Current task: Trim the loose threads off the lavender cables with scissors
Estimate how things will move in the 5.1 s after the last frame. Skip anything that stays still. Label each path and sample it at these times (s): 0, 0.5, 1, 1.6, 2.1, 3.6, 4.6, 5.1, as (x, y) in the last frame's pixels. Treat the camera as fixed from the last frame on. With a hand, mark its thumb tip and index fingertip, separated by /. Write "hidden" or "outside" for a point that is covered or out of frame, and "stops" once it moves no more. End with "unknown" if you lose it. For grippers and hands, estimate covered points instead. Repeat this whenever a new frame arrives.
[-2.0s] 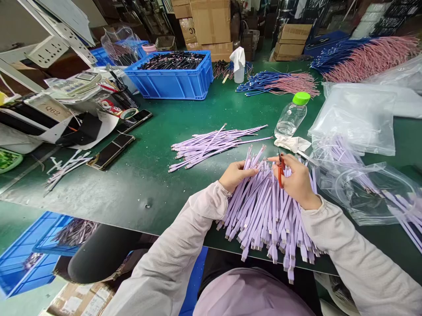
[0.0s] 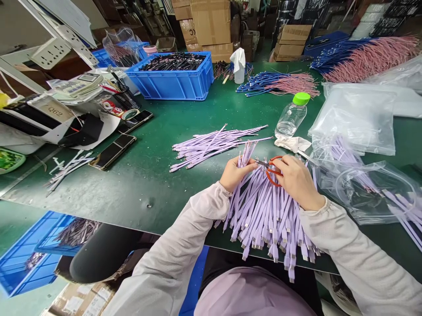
red-handled scissors: (270, 169) (281, 163) (277, 161) (249, 193) (286, 161) (281, 163) (275, 164) (277, 168)
small bunch of lavender cables: (236, 183) (243, 186) (222, 179) (221, 184) (241, 190) (242, 190) (249, 182) (254, 178)
left hand: (261, 165)/(254, 165) (269, 173)/(262, 175) (236, 148)/(232, 157) (239, 166)/(235, 168) (260, 175)/(256, 173) (260, 169)/(258, 171) unknown
right hand: (275, 170)/(271, 165) (267, 167)/(265, 167) (276, 165)/(273, 160) (248, 197)/(253, 198) (273, 162)/(269, 159) (273, 163)/(273, 161) (265, 164)/(267, 166) (260, 171)/(262, 169)

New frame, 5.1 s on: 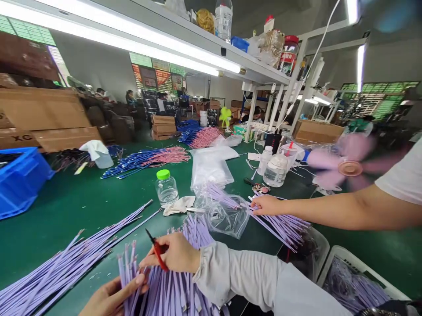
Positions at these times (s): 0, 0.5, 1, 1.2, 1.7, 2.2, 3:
small bunch of lavender cables: (131, 290) (125, 315) outside outside outside outside hidden
left hand: (149, 278)/(144, 287) (146, 269)/(145, 275) (143, 268)/(140, 277) (145, 270)/(141, 281) (147, 272)/(144, 278) (142, 275)/(142, 282) unknown
right hand: (131, 276)/(142, 265) (139, 265)/(152, 261) (148, 257)/(153, 258) (149, 256)/(155, 257) (146, 260)/(151, 259) (149, 259)/(154, 266) (149, 267)/(157, 263)

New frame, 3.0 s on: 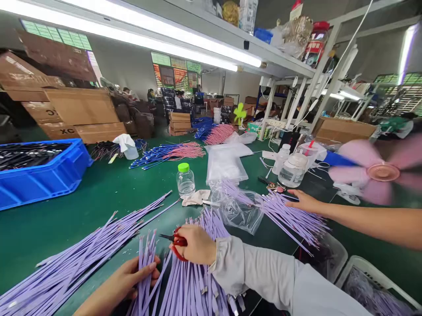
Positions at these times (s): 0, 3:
red-handled scissors: (176, 242) (192, 234)
right hand: (172, 249)/(179, 247) (199, 230)/(196, 224)

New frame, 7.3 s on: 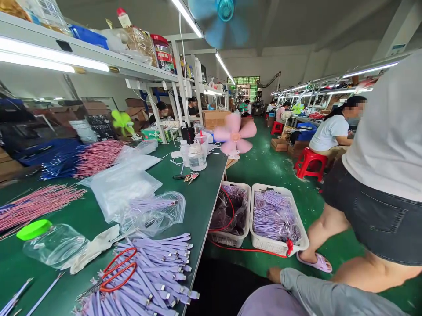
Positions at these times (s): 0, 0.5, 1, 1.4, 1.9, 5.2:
red-handled scissors: (113, 274) (113, 274) (113, 274) (109, 278) (73, 269) (64, 300)

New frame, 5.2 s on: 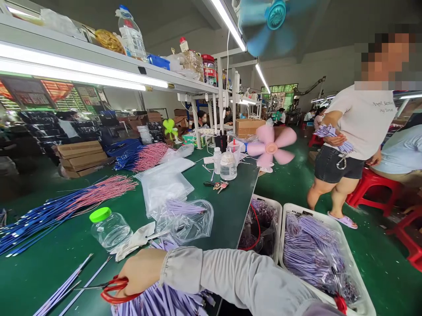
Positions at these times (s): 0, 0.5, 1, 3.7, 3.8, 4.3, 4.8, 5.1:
red-handled scissors: (112, 289) (135, 269) (195, 224) (103, 301) (113, 290) outside (103, 313) (101, 309)
clear plastic bag with lavender cables: (185, 218) (185, 218) (192, 208) (193, 212) stops
right hand: (112, 303)/(131, 289) (133, 289)/(143, 276) (194, 226)/(195, 228) outside (96, 309)/(90, 314) outside outside outside

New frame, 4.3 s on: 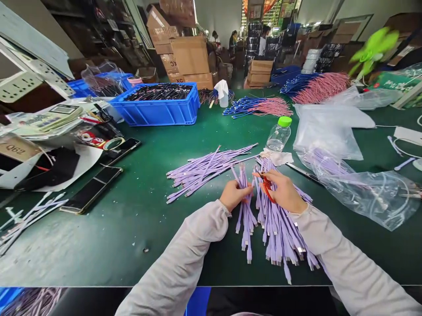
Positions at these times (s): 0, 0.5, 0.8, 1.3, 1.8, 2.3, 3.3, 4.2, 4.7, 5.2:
red-handled scissors: (266, 185) (269, 183) (267, 180) (277, 176) (274, 180) (270, 179) (271, 181) (278, 179) (271, 181) (272, 177)
small bunch of lavender cables: (245, 207) (245, 206) (247, 206) (249, 209) (249, 212) stops
left hand: (256, 189)/(252, 188) (256, 189)/(252, 188) (259, 190)/(258, 187) (261, 191)/(259, 190) (262, 194)/(262, 192) (252, 179)/(254, 182) (261, 186)/(258, 189) (257, 189)/(252, 186) (260, 192)/(255, 190) (263, 194)/(260, 191)
right hand: (261, 183)/(255, 177) (265, 181)/(260, 181) (260, 180)/(262, 182) (271, 174)/(265, 168) (268, 177)/(262, 170) (271, 179)/(270, 176) (258, 183)/(257, 184) (270, 175)/(269, 178) (267, 178)/(259, 172) (263, 177)/(263, 176)

